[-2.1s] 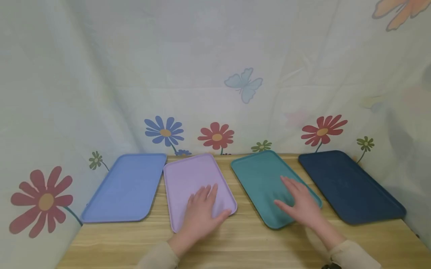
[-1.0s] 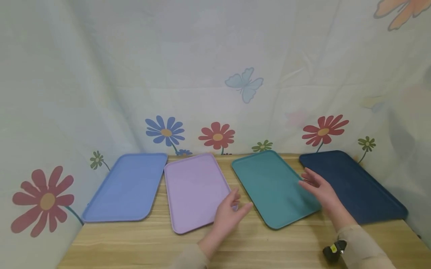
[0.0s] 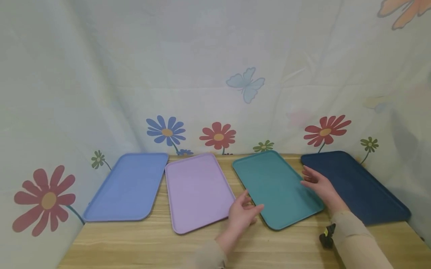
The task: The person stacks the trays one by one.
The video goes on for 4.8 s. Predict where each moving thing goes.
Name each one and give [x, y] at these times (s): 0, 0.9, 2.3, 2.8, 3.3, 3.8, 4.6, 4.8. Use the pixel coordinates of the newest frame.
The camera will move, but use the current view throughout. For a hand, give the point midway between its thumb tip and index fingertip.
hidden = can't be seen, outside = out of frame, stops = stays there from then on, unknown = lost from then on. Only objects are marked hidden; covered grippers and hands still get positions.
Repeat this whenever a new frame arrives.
left hand: [250, 196] [251, 201] [240, 195] [236, 194] [236, 194] [235, 195] [232, 189] [230, 189]
right hand: [296, 172] [294, 177] [295, 185] [294, 186] [293, 187] [293, 189] [295, 182] [291, 181]

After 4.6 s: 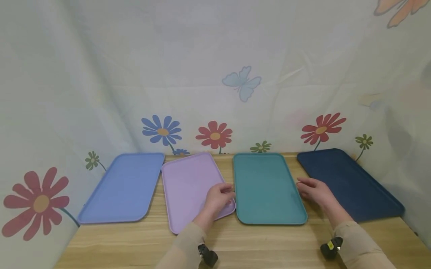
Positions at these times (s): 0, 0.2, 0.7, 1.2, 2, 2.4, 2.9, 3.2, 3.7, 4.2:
left hand: [229, 189] [227, 188] [218, 186] [205, 184] [180, 188] [171, 192] [162, 194] stops
right hand: [291, 180] [288, 180] [275, 178] [261, 180] [240, 182] [231, 180] [227, 178] [225, 175] [222, 174] [220, 172]

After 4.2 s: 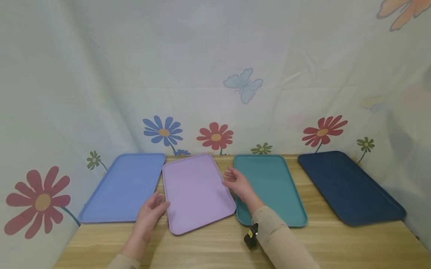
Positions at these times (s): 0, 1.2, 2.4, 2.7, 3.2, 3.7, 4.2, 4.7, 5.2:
lavender tray: [197, 191] [197, 191] [196, 191] [196, 191] [197, 190] [198, 191] [201, 189] [216, 187] [230, 186]
left hand: [161, 195] [163, 196] [164, 197] [164, 197] [162, 197] [163, 197] [166, 194] [181, 189] [195, 188]
right hand: [221, 173] [217, 176] [219, 178] [219, 178] [219, 177] [221, 178] [227, 179] [241, 180] [255, 181]

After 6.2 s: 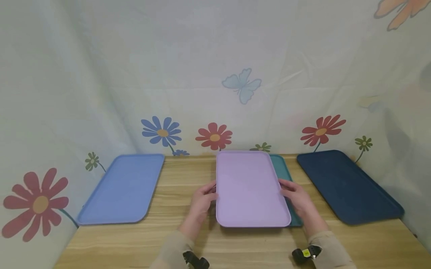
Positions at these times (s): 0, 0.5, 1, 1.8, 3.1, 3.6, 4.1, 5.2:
lavender tray: [249, 187] [258, 187] [265, 185] stops
left hand: [213, 187] [222, 187] [230, 185] stops
right hand: [273, 184] [282, 184] [288, 182] [290, 182] [288, 183] [288, 183] [288, 183] [290, 180]

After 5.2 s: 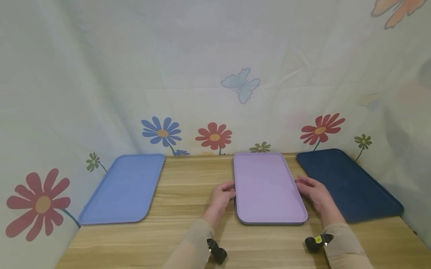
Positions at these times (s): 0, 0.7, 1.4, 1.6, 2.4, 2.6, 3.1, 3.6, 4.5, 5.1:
left hand: [230, 186] [222, 183] [207, 178] [199, 177] [170, 175] [163, 174] [154, 173] [151, 178] [150, 186] [156, 188]
right hand: [290, 179] [287, 174] [270, 175] [263, 176] [241, 181] [236, 182] [229, 185] [219, 189] [206, 192] [204, 191]

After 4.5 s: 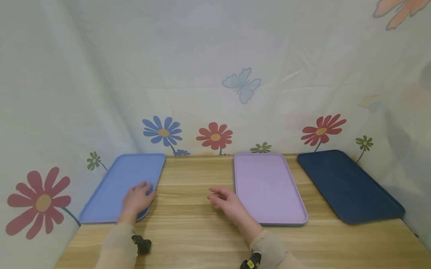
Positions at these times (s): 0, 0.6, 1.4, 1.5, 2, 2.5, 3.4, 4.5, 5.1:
light blue tray: [127, 187] [132, 188] [153, 187] [156, 187] [168, 188] [179, 189] [184, 190] stops
left hand: [151, 186] [156, 187] [178, 188] [180, 189] [193, 189] [203, 192] [190, 183] [153, 181] [148, 185]
right hand: [206, 192] [205, 191] [206, 187] [206, 186] [210, 183] [212, 181] [211, 184] [209, 191] [208, 194]

